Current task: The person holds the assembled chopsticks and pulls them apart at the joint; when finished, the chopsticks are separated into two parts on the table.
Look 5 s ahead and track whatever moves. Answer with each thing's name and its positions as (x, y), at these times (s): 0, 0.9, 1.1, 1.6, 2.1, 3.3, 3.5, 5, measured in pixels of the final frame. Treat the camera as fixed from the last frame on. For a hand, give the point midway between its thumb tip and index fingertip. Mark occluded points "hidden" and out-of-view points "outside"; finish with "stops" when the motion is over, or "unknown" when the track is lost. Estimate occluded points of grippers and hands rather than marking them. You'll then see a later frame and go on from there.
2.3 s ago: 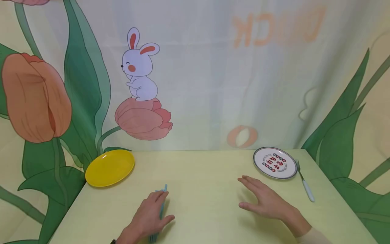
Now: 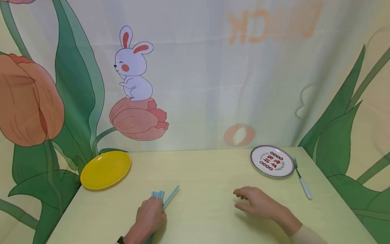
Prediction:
light blue chopstick tip half: hidden hidden hidden hidden (192, 195) hidden hidden (185, 190)
light blue chopstick handle half: (172, 195) (191, 193) (194, 193) (201, 193) (208, 193) (231, 187) (235, 186) (232, 200)
left hand: (163, 206) (179, 193) (181, 192) (187, 189) (192, 189) unknown
right hand: (231, 193) (219, 186) (216, 185) (210, 186) (206, 188) unknown

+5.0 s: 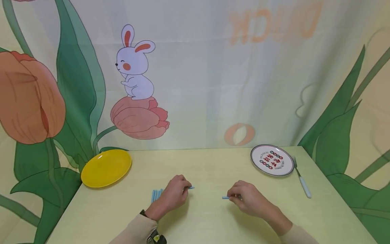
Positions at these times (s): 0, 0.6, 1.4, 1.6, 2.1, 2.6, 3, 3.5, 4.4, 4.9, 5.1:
light blue chopstick tip half: (186, 188) (188, 190) (190, 194) (191, 195) (191, 195) (191, 195) (188, 194) stops
light blue chopstick handle half: (233, 198) (233, 205) (234, 215) (234, 216) (233, 220) (233, 223) (233, 224) (233, 225) (235, 227) stops
left hand: (190, 183) (192, 184) (193, 186) (193, 188) (193, 188) (194, 188) (192, 186) (188, 190) (175, 205) (168, 207) (166, 208)
right hand: (226, 192) (226, 200) (227, 208) (227, 210) (227, 213) (227, 215) (227, 216) (227, 217) (230, 220) stops

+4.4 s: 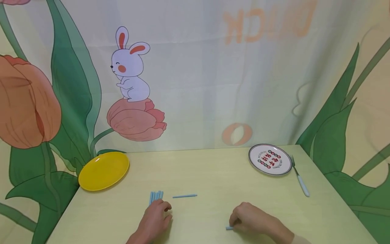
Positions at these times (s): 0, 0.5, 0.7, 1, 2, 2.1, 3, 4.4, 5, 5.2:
light blue chopstick handle half: hidden hidden hidden hidden (158, 200) (158, 200) (157, 200) (171, 191) (181, 186) (184, 186)
left hand: (173, 206) (166, 209) (165, 209) (163, 210) (158, 212) (158, 212) (159, 212) (163, 200) (172, 192) (174, 189)
right hand: (228, 220) (229, 221) (229, 221) (230, 220) (230, 221) (230, 221) (230, 221) (228, 210) (220, 195) (217, 191)

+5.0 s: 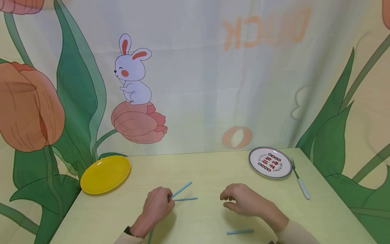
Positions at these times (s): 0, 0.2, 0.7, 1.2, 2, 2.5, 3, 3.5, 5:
light blue chopstick tip half: hidden hidden hidden (190, 194) (191, 194) (193, 195) (193, 193) (167, 186) (179, 189)
light blue chopstick handle half: (182, 188) (185, 189) (195, 190) (205, 192) (209, 193) (210, 195) (211, 193) (232, 184) (234, 199)
left hand: (173, 194) (175, 192) (183, 187) (191, 187) (195, 189) (197, 190) (196, 188) (174, 181) (183, 184)
right hand: (221, 197) (218, 193) (211, 186) (207, 187) (208, 188) (210, 189) (211, 187) (229, 179) (231, 195)

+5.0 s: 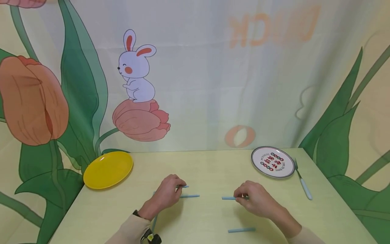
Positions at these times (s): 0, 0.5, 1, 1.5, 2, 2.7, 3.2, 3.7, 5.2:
light blue chopstick tip half: (180, 186) (183, 188) (185, 190) (187, 191) (188, 193) stops
light blue chopstick handle half: (235, 198) (237, 204) (236, 211) (236, 215) (236, 219) (236, 220) (237, 222) (236, 223) (236, 226)
left hand: (185, 182) (187, 182) (190, 184) (191, 186) (192, 187) (193, 189) (193, 188) (192, 186) (178, 195)
right hand: (232, 194) (234, 200) (233, 205) (233, 209) (234, 212) (234, 212) (233, 215) (233, 216) (234, 218)

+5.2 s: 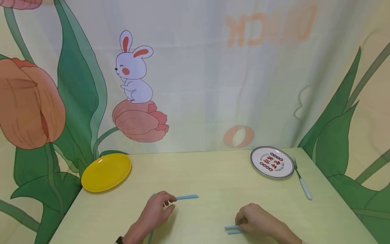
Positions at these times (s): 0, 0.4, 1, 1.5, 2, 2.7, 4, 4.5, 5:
light blue two-piece chopstick: hidden hidden hidden hidden hidden (151, 210) (153, 210) (155, 206) (162, 204)
left hand: (177, 197) (169, 205) (164, 213) (159, 215) (158, 216) (155, 216) (153, 216) (155, 209) (161, 203)
right hand: (234, 220) (234, 220) (235, 220) (235, 220) (235, 220) (235, 221) (235, 220) (233, 214) (232, 206)

